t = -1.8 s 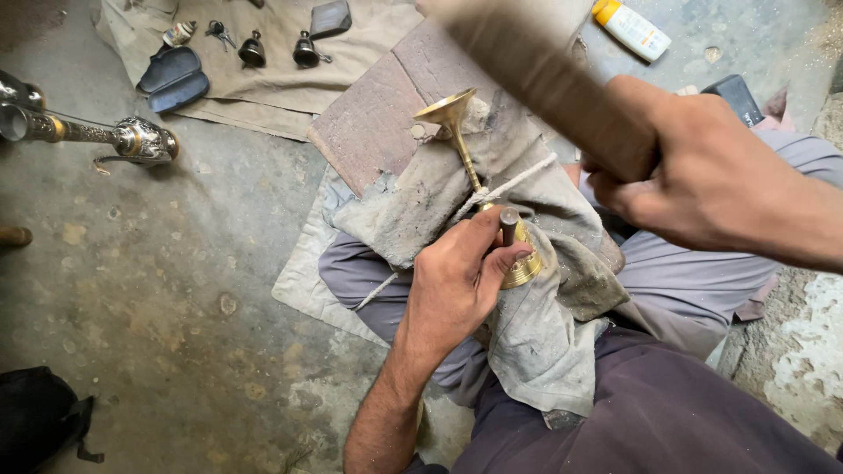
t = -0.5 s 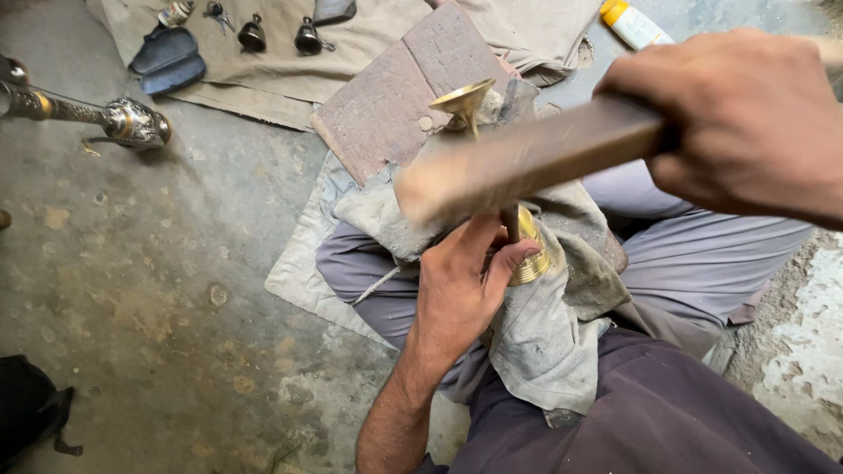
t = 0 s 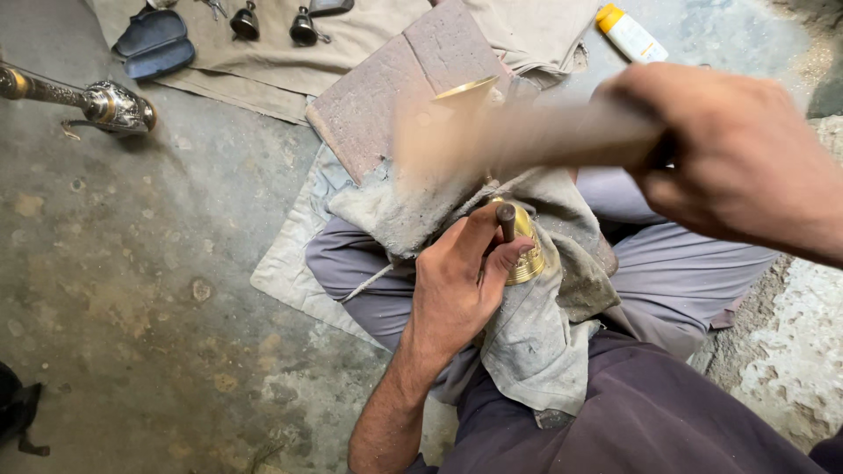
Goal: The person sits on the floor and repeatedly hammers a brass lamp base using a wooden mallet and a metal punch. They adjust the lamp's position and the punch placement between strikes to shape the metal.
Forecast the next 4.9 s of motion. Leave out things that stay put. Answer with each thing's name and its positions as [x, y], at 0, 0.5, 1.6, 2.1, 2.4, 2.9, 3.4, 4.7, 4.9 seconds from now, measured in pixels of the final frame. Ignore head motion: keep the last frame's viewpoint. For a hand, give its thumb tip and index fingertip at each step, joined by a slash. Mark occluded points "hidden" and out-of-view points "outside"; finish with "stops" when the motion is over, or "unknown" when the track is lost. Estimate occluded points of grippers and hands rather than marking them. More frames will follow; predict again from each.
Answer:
wooden mallet stick: [593, 136] [610, 140] [596, 136] [605, 168] [576, 156] [567, 166] [532, 141] [563, 169] [543, 162]
metal punch: [507, 226] [507, 228] [498, 229] [475, 245] [480, 246] [483, 247] [482, 245] [479, 259] [481, 252]
left hand: [529, 243]/[508, 206] [529, 246]/[509, 209] [523, 244]/[501, 217] [508, 244]/[488, 225] [507, 250]/[484, 226] [510, 253]/[494, 236] [509, 253]/[487, 232] [510, 260]/[493, 244] [507, 259]/[488, 245]
right hand: [630, 153]/[614, 115] [656, 152]/[636, 113] [652, 162]/[634, 110] [674, 165]/[645, 124] [641, 169]/[610, 114] [641, 152]/[599, 109] [613, 145]/[586, 102] [629, 137]/[596, 113] [607, 135]/[588, 110]

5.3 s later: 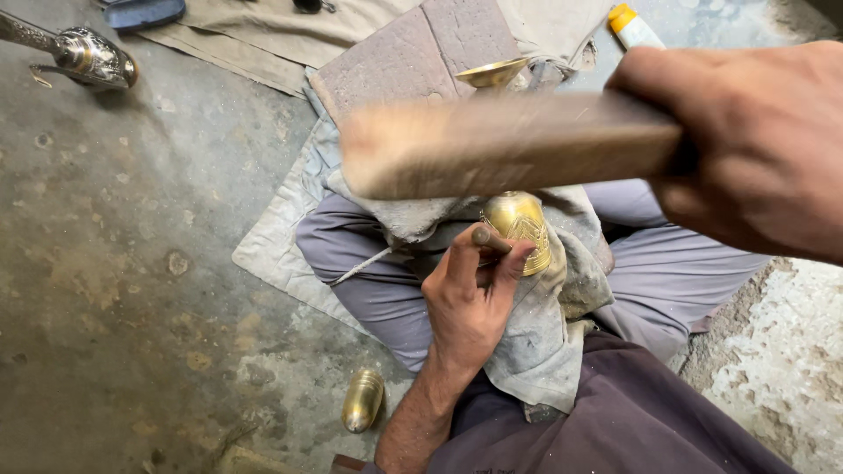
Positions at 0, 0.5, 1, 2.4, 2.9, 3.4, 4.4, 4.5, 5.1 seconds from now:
wooden mallet stick: [566, 140] [560, 143] [688, 182] hidden hidden hidden hidden hidden hidden
metal punch: [497, 244] [494, 245] [420, 255] [327, 319] [285, 301] hidden hidden hidden [217, 200]
engraved brass goblet: [510, 198] [510, 198] [510, 198] [506, 247] [522, 258] [530, 249] [530, 214] [527, 221] [526, 224]
white rope: [369, 262] [369, 262] [369, 262] [443, 173] [440, 175] [460, 112] [426, 123] [420, 131] [410, 146]
left hand: [527, 253]/[503, 234] [524, 252]/[502, 238] [450, 253]/[432, 248] [333, 318]/[323, 306] [295, 293]/[284, 289] [363, 183]/[349, 163] [242, 174]/[226, 185] [195, 147]/[216, 164] [228, 204]/[216, 200]
right hand: [671, 151]/[621, 109] [650, 136]/[621, 111] [731, 177]/[752, 122] [479, 249]/[512, 183] [486, 260]/[523, 188] [484, 262]/[524, 182] [483, 247]/[523, 163] stops

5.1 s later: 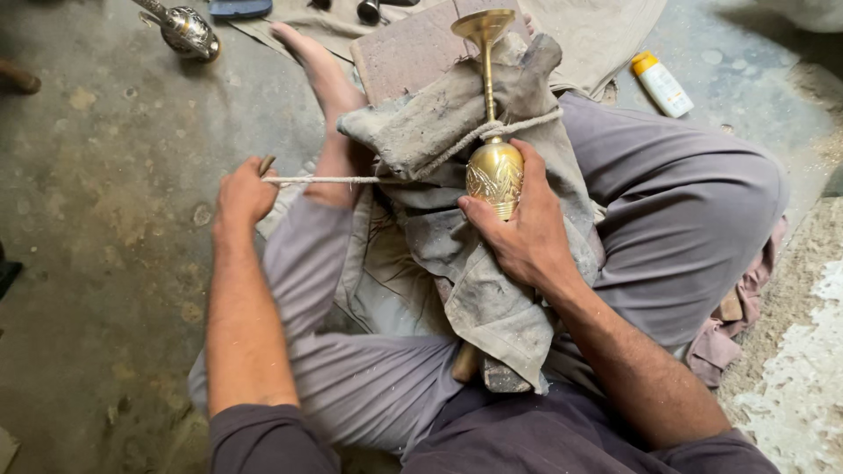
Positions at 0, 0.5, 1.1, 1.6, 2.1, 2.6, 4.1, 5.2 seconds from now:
metal punch: [265, 167] [235, 221] [289, 407] [351, 344] [408, 150] [427, 128] [370, 181] [457, 115]
engraved brass goblet: [493, 137] [484, 137] [492, 147] [490, 146] [488, 157] stops
white rope: [435, 165] [421, 154] [437, 201] [458, 175] stops
left hand: [272, 172]/[264, 169] [252, 224]/[239, 215] [296, 409]/[282, 390] [371, 334]/[351, 324] [430, 177]/[397, 115] [436, 184]/[431, 91] [391, 186]/[381, 176] [481, 131]/[464, 112]
right hand: [463, 202]/[511, 141] [465, 207]/[512, 146] [467, 214]/[511, 153] [469, 214]/[513, 161] [466, 214]/[503, 156] [467, 227]/[506, 160] [532, 314]/[521, 307] [751, 356]/[752, 344]

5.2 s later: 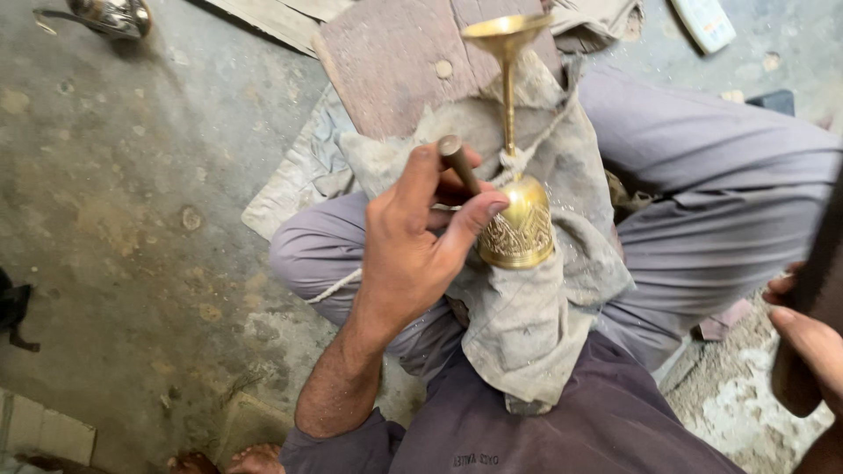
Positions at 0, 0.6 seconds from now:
wooden mallet stick: [819, 296] [774, 145]
metal punch: [464, 171] [593, 145]
left hand: [498, 197]/[472, 160] [578, 187]/[595, 135]
right hand: [778, 305]/[781, 287] [734, 246]/[750, 222]

